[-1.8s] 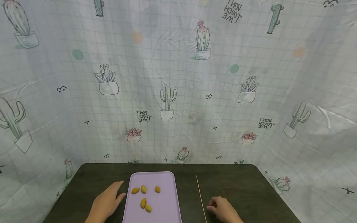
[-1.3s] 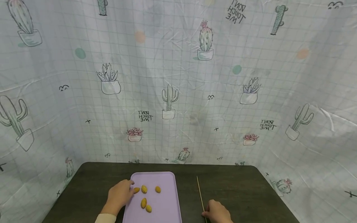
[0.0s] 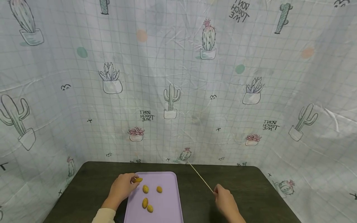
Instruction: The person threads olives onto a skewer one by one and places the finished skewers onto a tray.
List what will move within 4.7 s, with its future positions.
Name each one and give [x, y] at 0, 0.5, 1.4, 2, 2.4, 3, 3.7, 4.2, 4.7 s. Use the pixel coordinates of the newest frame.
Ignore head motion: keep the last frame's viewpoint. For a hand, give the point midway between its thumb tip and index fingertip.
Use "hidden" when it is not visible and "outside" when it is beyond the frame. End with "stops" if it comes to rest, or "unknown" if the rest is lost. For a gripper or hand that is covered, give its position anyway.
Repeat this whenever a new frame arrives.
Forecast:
thin wooden skewer: [204, 180] [200, 170] [192, 167] [188, 166] [186, 167] [182, 168] [177, 168] [175, 169] [173, 170]
yellow-green olive: [138, 180] [138, 174] [140, 173] [144, 172] [146, 171] [148, 170] [151, 170] stops
left hand: [146, 181] [146, 175] [148, 173] [152, 172] [155, 171] [156, 170] [159, 170] stops
right hand: [219, 192] [224, 174] [217, 169] [214, 168] [211, 168] [207, 168] [204, 168] [202, 169] [201, 169]

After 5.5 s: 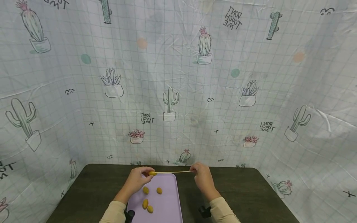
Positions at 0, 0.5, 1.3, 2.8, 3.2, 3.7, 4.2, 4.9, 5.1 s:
thin wooden skewer: [172, 172] [171, 172] [169, 173] [165, 173] [164, 174] stops
right hand: [199, 171] [198, 171] [197, 172] [193, 172] stops

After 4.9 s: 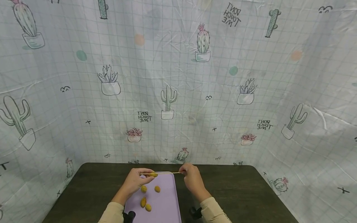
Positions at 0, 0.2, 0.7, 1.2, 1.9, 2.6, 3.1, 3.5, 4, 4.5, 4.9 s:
thin wooden skewer: [161, 173] [161, 173] [160, 172] [158, 174] [157, 174] [154, 174] [153, 175] [152, 174] [150, 175] [149, 176] [147, 176]
right hand: [189, 172] [189, 172] [190, 172] [187, 173] [186, 174] [184, 174] [182, 174] [181, 174] [180, 175] stops

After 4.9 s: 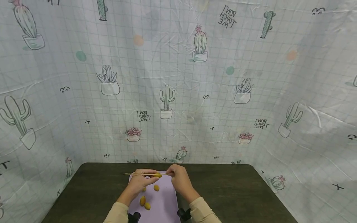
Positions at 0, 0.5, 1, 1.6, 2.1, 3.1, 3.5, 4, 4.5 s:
thin wooden skewer: [146, 174] [144, 174] [142, 173] [144, 171] [155, 169] [157, 174] stops
yellow-green olive: [158, 175] [159, 175] [159, 175] [159, 175] [167, 174] [168, 178] [169, 178] [171, 177] [173, 177]
yellow-green olive: [144, 189] [144, 189] [144, 189] [144, 189] [144, 189] [143, 176] [140, 171] [137, 170] [134, 168]
left hand: [165, 174] [166, 174] [166, 174] [165, 174] [149, 183] [151, 175] [148, 170] [145, 169] [144, 167]
right hand: [176, 174] [175, 174] [172, 174] [173, 173] [182, 173] [182, 177] [182, 177] [184, 176] [186, 176]

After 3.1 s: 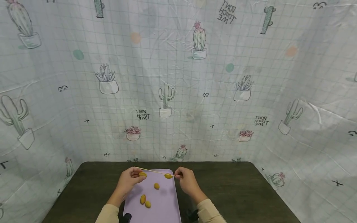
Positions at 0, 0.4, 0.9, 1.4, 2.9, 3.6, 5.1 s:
yellow-green olive: [143, 175] [140, 170] [137, 169] [134, 167] [136, 170] [138, 170] [142, 171]
left hand: [151, 173] [148, 169] [145, 167] [143, 166] [146, 168] [147, 168] [152, 169]

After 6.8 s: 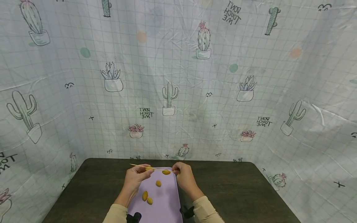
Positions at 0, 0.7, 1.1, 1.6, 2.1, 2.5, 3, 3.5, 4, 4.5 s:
thin wooden skewer: [153, 168] [152, 169] [152, 169] [151, 170] [150, 169] [155, 165] [161, 163] [162, 165] [162, 167] [162, 174]
yellow-green olive: [166, 172] [166, 172] [165, 172] [164, 173] [164, 173] [168, 170] [173, 169] [174, 170] [175, 172] [177, 175]
yellow-green olive: [150, 169] [152, 169] [154, 170] [155, 171] [155, 171] [159, 168] [166, 166] [166, 167] [167, 170] [169, 174]
yellow-green olive: [158, 183] [158, 183] [158, 183] [158, 183] [158, 183] [158, 183] [158, 183] [157, 183] [155, 183] [149, 174]
left hand: [158, 167] [161, 167] [162, 168] [164, 169] [164, 169] [164, 172] [165, 178] [166, 183] [161, 183] [158, 174]
right hand: [181, 171] [180, 171] [180, 171] [180, 172] [179, 172] [181, 170] [187, 169] [187, 170] [188, 172] [190, 175]

